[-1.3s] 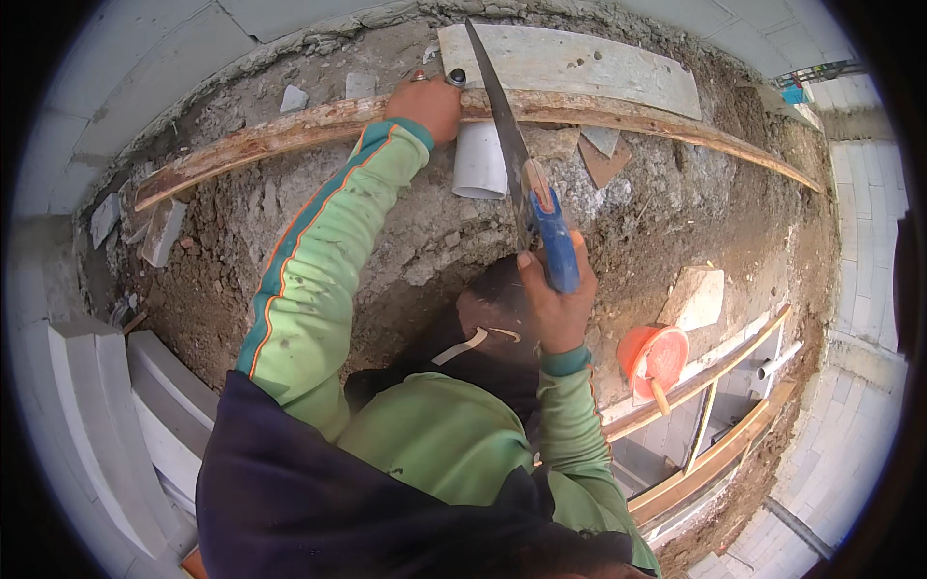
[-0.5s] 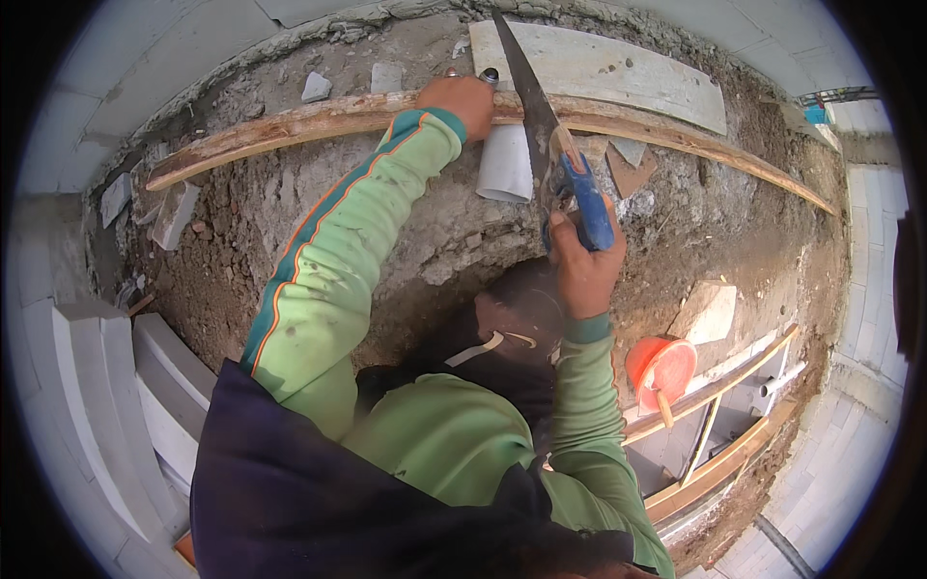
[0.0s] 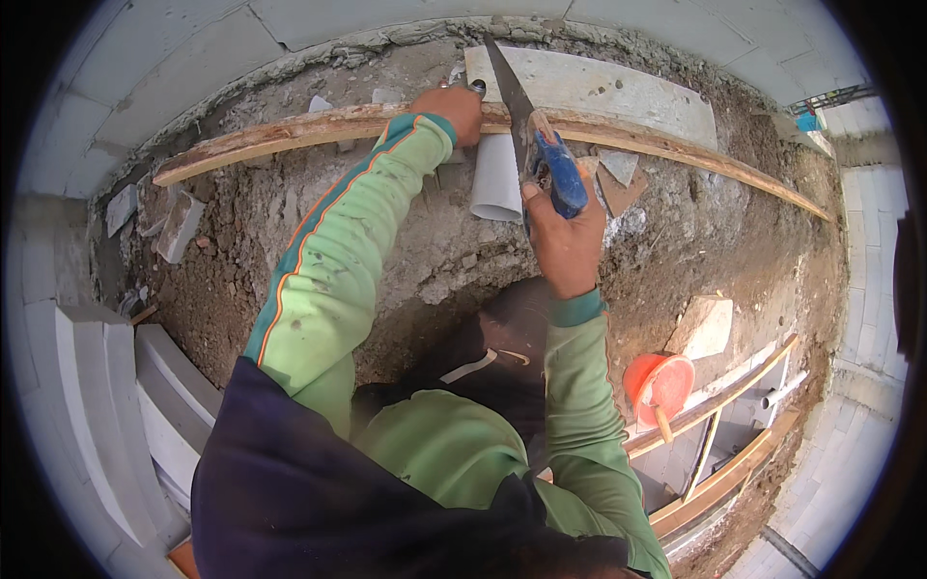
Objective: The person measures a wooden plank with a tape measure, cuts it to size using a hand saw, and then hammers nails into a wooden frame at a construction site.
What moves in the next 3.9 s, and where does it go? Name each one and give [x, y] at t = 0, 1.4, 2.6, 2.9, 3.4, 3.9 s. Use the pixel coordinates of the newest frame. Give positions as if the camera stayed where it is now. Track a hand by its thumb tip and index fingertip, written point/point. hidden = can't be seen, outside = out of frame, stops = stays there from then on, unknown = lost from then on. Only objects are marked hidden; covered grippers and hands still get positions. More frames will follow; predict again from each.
hand saw with blue handle: [533, 127] [540, 128] [551, 296] [536, 154] [517, 179] [552, 148]
short wooden plank piece: [326, 126] [326, 129] [315, 139] [327, 131] [324, 99] [310, 123]
left hand: [462, 123]/[461, 115] [473, 136]/[461, 118] [455, 138]/[445, 123] [470, 133]/[460, 107] [388, 120]/[400, 78] [420, 133]/[411, 101]
right hand: [531, 203]/[546, 190] [536, 224]/[549, 212] [543, 370]/[573, 333] [521, 217]/[548, 186] [484, 241]/[520, 203] [525, 212]/[554, 185]

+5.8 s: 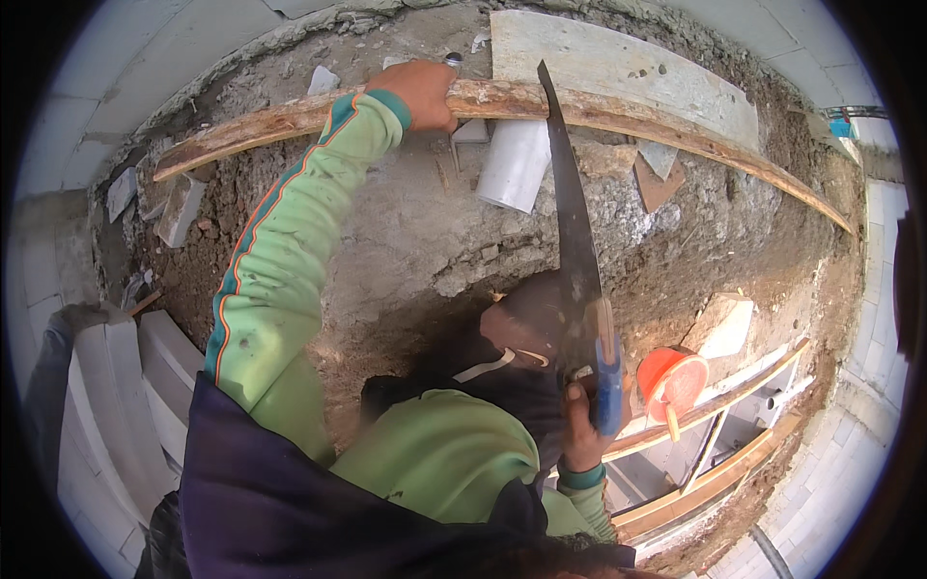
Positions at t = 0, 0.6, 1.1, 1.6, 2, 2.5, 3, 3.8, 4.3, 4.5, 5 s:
hand saw with blue handle: [585, 282] [573, 117] [581, 120] [578, 129] [576, 267] [653, 244] [591, 311] [555, 132] [546, 148] [558, 271] [551, 207]
short wooden plank piece: [322, 113] [326, 107] [337, 101] [329, 108] [314, 115] [277, 122] [339, 108] [331, 115] [323, 109] [343, 117] [337, 147]
left hand: [441, 123]/[435, 90] [441, 115]/[436, 83] [455, 116]/[446, 84] [447, 116]/[437, 89] [427, 118]/[421, 90] [443, 106]/[444, 71] [459, 114]/[450, 91] [456, 120]/[445, 96] [456, 112]/[448, 87] [460, 131]/[449, 109] [458, 149]/[446, 127]
right hand: [570, 368]/[601, 330] [566, 230]/[581, 215] [569, 225]/[588, 207] [568, 235]/[587, 219] [568, 338]/[589, 307] [537, 252]/[577, 205] [559, 390]/[599, 344] [541, 237]/[562, 212] [529, 245]/[561, 199] [546, 344]/[577, 294] [533, 288]/[568, 242]

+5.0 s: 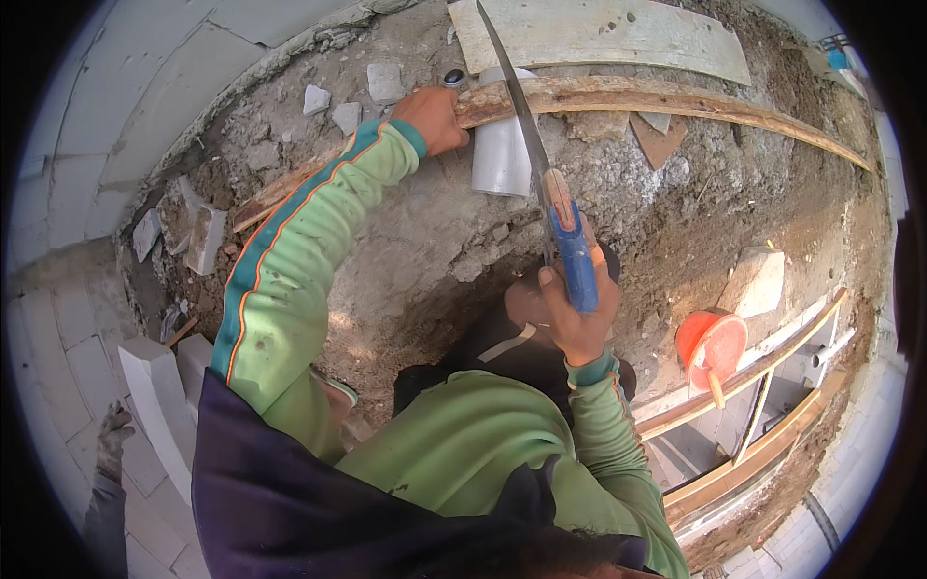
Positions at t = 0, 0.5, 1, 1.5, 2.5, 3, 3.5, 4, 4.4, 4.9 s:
hand saw with blue handle: [547, 177] [554, 194] [526, 123] [534, 99] [655, 89] [659, 111] stops
short wooden plank piece: [345, 151] [346, 152] [346, 144] [355, 152] [354, 155] [416, 265] [726, 216] [783, 284] [820, 388] [676, 520]
left hand: [461, 136]/[447, 117] [459, 131]/[451, 111] [451, 127]/[444, 106] [447, 147]/[449, 125] [455, 146]/[440, 118] [523, 313]/[534, 285] [657, 419]/[706, 416] [717, 382]/[736, 360] [684, 398]/[725, 362] [527, 256]/[560, 227]
right hand: [545, 261]/[575, 211] [553, 287]/[582, 243] [539, 237]/[563, 189] [541, 209]/[579, 161] [587, 189]/[612, 146] [592, 342]/[629, 307] [662, 408]/[659, 391] [650, 420]/[647, 397] [722, 403]/[742, 388] [656, 517]/[664, 521]

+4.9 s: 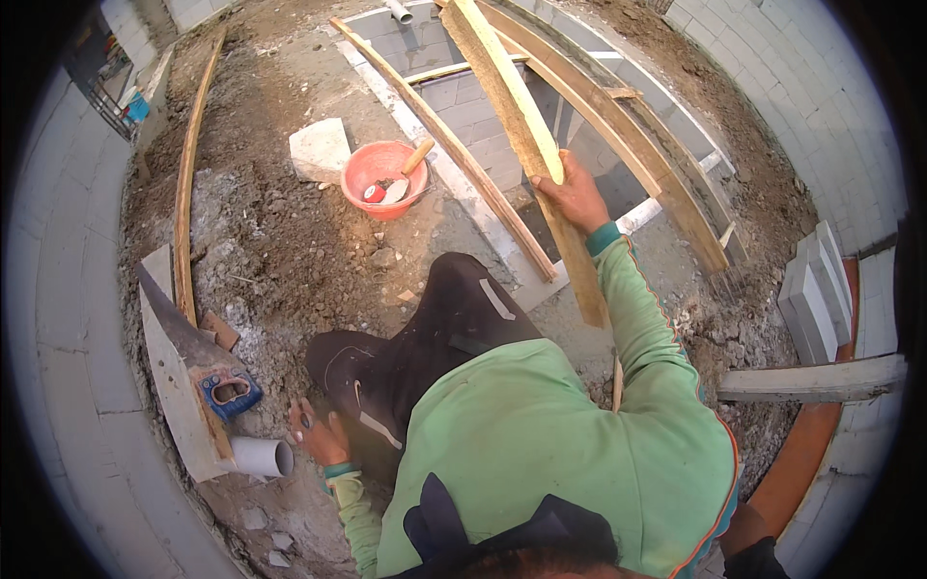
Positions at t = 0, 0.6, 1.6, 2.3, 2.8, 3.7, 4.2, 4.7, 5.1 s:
short wooden plank piece: [533, 145] [622, 305] [667, 310] [610, 205] [606, 215] [601, 224] [618, 210] stops
hatchet with wooden handle: hidden hidden hidden hidden hidden hidden [610, 386] [611, 383] [646, 309]
left hand: [334, 417]/[302, 401] [356, 422]/[327, 398] [383, 372]/[365, 345] [547, 259]/[536, 230] [558, 258]/[550, 249] [576, 251]/[550, 262] [561, 249]/[544, 243] [545, 263]/[530, 253] [547, 260]/[530, 254]
right hand: [533, 179]/[545, 155] [618, 339]/[637, 321] [668, 325]/[676, 304] [609, 217]/[602, 208] [611, 224]/[604, 216] [621, 228]/[609, 213] [609, 395]/[630, 385] [605, 396]/[611, 396] [642, 334]/[644, 328]

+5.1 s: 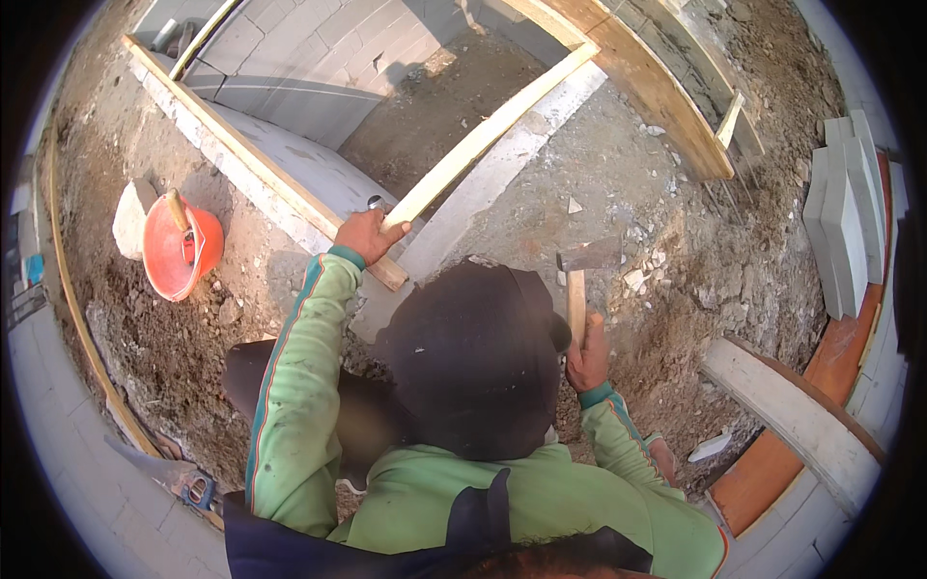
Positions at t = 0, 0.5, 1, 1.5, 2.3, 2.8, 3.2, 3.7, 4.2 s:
short wooden plank piece: [481, 136] [441, 169] [439, 168] [434, 178] stops
hatchet with wooden handle: [579, 282] [454, 146] [429, 196] [451, 173] [401, 212] [401, 168] [396, 230] [388, 226] [395, 202]
left hand: [401, 239]/[379, 230] [396, 235]/[389, 223] [400, 232]/[397, 218] [404, 233]/[396, 219] [355, 221]/[349, 229] [420, 249]/[413, 249] [485, 245]/[462, 241] [413, 247]/[385, 264] [405, 255]/[385, 267]
right hand: [567, 331]/[575, 316] [496, 183]/[465, 154] [490, 223]/[460, 200] [472, 225]/[447, 195] [457, 232]/[420, 209] [437, 190]/[410, 156] [451, 231]/[413, 216] [434, 212]/[400, 194] [413, 183]/[408, 176]

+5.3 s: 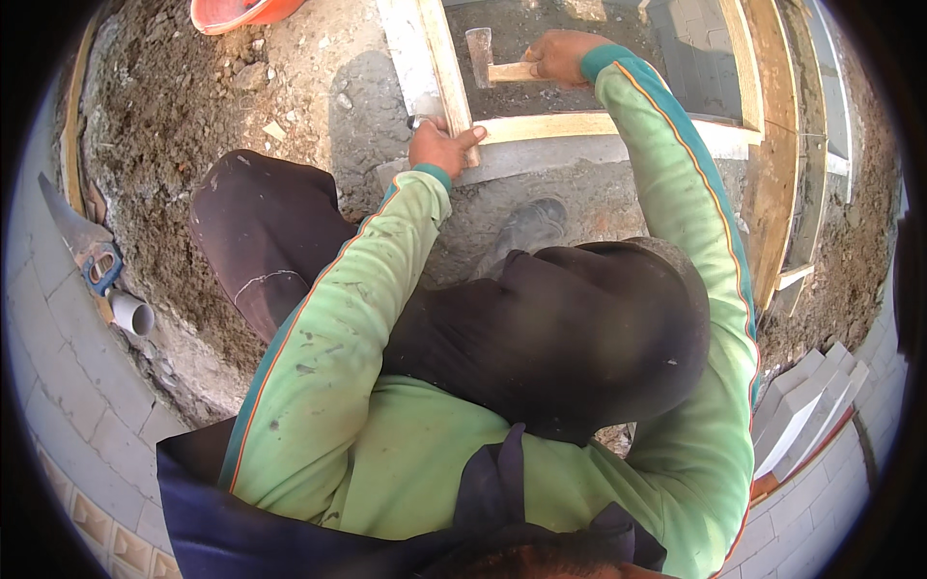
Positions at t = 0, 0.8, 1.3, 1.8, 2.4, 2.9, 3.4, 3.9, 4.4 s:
short wooden plank piece: [616, 123] [614, 129] [609, 123] [667, 128] [693, 132] [695, 129] [694, 128] [683, 127] [685, 128]
hatchet with wooden handle: [501, 69] [528, 158] [540, 156] [630, 178] [694, 164] [702, 148] [711, 155] [761, 143] [754, 147]
left hand: [481, 130]/[449, 132] [478, 98]/[495, 110] [482, 111]/[493, 116] [509, 159]/[514, 95] [491, 133]/[487, 116] [482, 130]/[478, 110] [486, 129]/[482, 109] [485, 134]/[478, 114] [492, 133]/[486, 118]
right hand: [537, 83]/[531, 76] [560, 202]/[563, 169] [548, 206]/[547, 168] [594, 203]/[597, 197] [713, 168]/[710, 167] [711, 145]/[709, 143] [719, 153]/[721, 152] [738, 166]/[753, 161] [730, 168]/[746, 165]

